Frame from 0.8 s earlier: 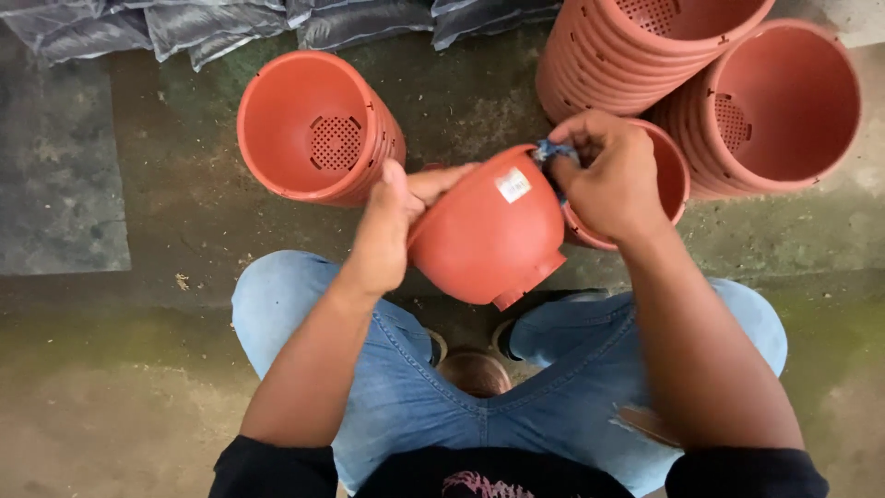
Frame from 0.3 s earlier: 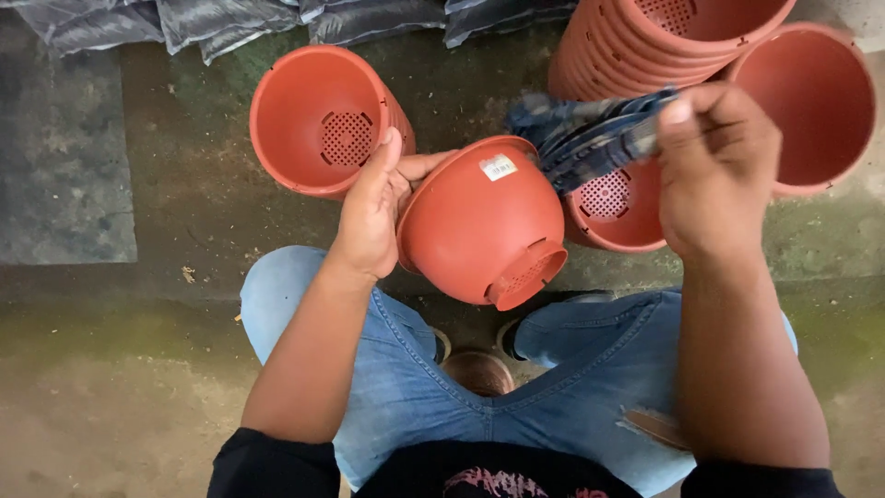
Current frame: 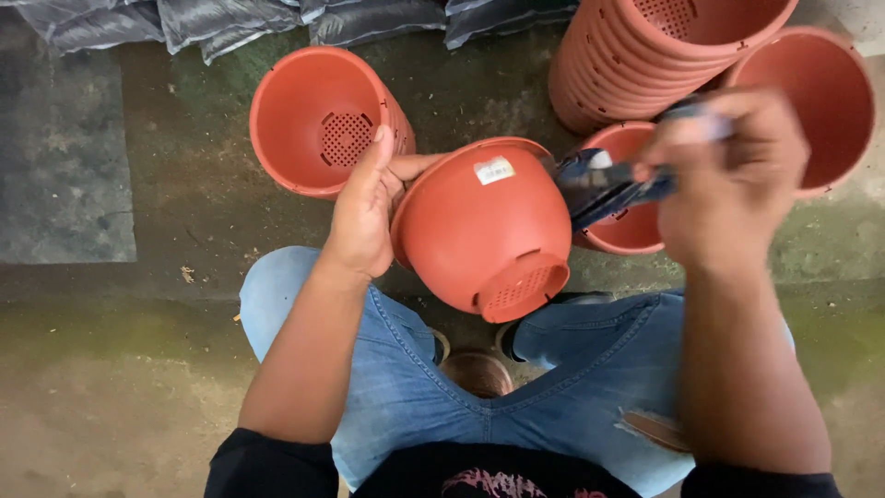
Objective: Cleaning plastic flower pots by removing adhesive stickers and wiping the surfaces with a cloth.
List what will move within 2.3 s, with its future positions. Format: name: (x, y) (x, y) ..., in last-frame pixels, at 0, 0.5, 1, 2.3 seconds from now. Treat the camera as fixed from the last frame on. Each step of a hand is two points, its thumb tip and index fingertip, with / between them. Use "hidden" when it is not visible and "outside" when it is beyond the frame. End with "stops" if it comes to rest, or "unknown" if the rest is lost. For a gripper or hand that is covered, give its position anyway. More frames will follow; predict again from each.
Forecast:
terracotta-colored plastic pot with white sticker: (483, 228) (482, 247) (477, 254) (534, 205)
blue plaid cloth: (615, 180) (488, 207) (473, 222) (590, 128)
left hand: (386, 131)/(472, 156) (444, 153)/(511, 174) (459, 160)/(516, 177) (441, 201)/(456, 217)
right hand: (686, 126)/(699, 126) (500, 226)/(476, 213) (489, 227)/(470, 217) (601, 136)/(588, 115)

